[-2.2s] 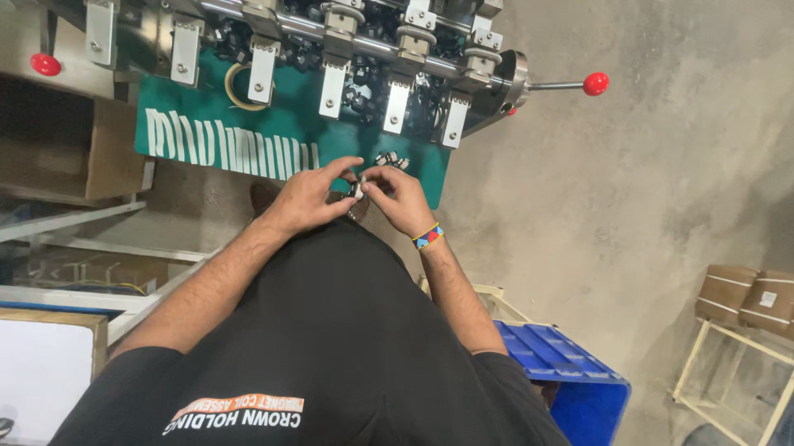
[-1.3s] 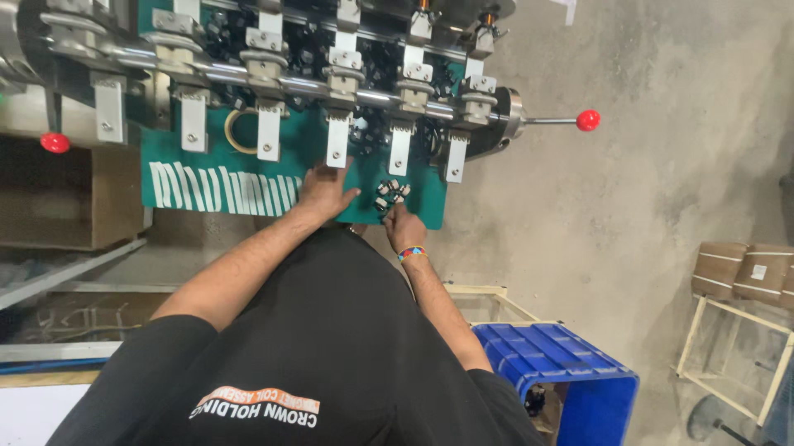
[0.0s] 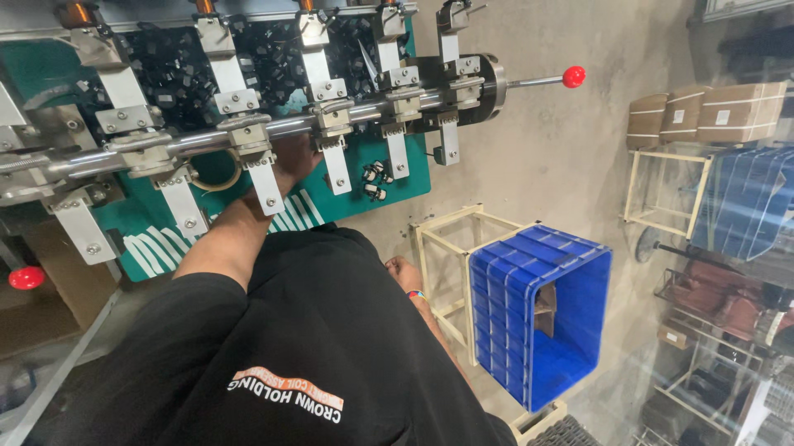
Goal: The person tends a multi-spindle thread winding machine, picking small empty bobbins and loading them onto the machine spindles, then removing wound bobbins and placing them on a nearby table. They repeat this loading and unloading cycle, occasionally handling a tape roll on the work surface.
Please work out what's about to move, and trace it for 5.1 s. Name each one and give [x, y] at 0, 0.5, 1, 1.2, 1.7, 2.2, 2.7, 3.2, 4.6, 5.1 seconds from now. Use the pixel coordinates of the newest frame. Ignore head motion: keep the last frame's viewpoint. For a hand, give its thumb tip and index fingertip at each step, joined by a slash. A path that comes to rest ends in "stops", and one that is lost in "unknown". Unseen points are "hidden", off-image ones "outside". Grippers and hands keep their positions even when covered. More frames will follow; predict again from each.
handful of empty black bobbins: hidden hidden [316, 206] [327, 215] [356, 201] [389, 209] [374, 217] [375, 214] [335, 227] [335, 220]
empty black bobbin: hidden hidden hidden hidden hidden [430, 180] [443, 159] stops
empty black bobbin: hidden hidden hidden hidden hidden hidden hidden [409, 202] [398, 173] [398, 174]
left hand: [339, 145]/[320, 113] [326, 146]/[314, 122] [325, 172]/[343, 181] [336, 178]/[351, 188] [373, 202]/[371, 178] [398, 194]/[389, 174] [375, 200]/[370, 188] [382, 189]/[377, 185] [338, 200]/[341, 205] [351, 206]/[344, 201]
right hand: [386, 258]/[386, 258] [374, 250]/[372, 246] [354, 215]/[355, 203] [338, 199]/[341, 189] [385, 199]/[386, 193] [422, 176]/[412, 168] [433, 150]/[421, 150] [391, 201]/[385, 182] [390, 167]/[380, 162] [390, 159]/[381, 161]

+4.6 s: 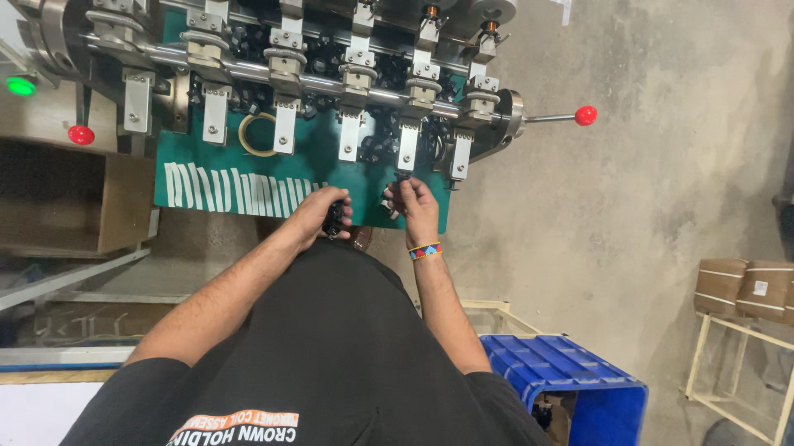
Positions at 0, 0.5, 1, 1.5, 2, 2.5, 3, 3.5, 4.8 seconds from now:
handful of empty black bobbins: [334, 218] [337, 213] [340, 215] [321, 217] [298, 215] [279, 208] [255, 198] [218, 220] [196, 207]
empty black bobbin: hidden hidden hidden [331, 195] [347, 168] stops
empty black bobbin: hidden hidden hidden hidden hidden hidden [270, 190] [283, 166] [285, 159]
left hand: [345, 192]/[348, 202] [355, 203]/[353, 201] [345, 183]/[339, 191] [324, 184]/[331, 195] [309, 198]/[313, 185] [293, 215]/[304, 180] [263, 204]/[268, 179] [238, 193]/[245, 191] [211, 204]/[222, 190]
right hand: [404, 182]/[398, 178] [406, 174]/[398, 176] [349, 217]/[354, 196] [340, 197]/[337, 190] [359, 167]/[347, 169] [303, 199]/[295, 198] [286, 196]/[288, 190] [296, 165]/[288, 168] [231, 146]/[226, 149]

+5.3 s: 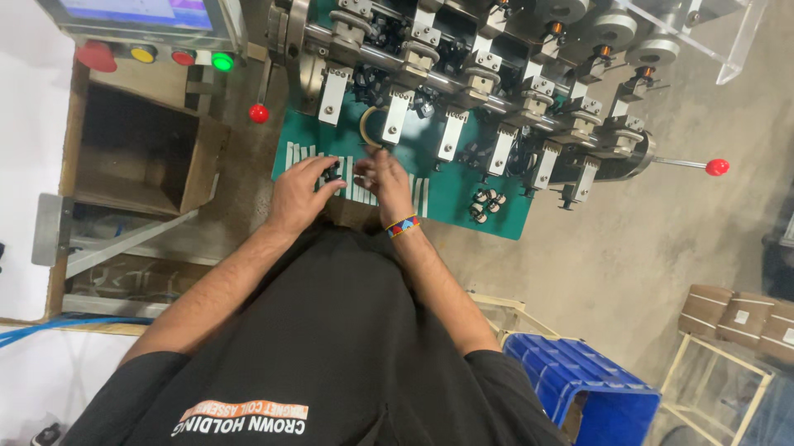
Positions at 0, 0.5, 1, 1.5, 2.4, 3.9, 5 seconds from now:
bunch of taped wound bobbins: [486, 204] [486, 204] [486, 204] [486, 204] [490, 191] [306, 253] [151, 364]
empty black bobbin: [331, 172] [316, 173] [328, 128] [323, 129] [323, 129] hidden hidden
left hand: [342, 182]/[335, 158] [322, 185]/[311, 152] [309, 230]/[291, 215] [293, 236]/[285, 233] [356, 234]/[346, 233] [294, 333]/[293, 331] [269, 337]/[267, 338]
right hand: [375, 151]/[360, 151] [319, 162]/[312, 160] [332, 121]/[323, 124] [337, 163]/[331, 160] [476, 187]/[497, 172] [301, 285]/[290, 265] [363, 242]/[367, 235]

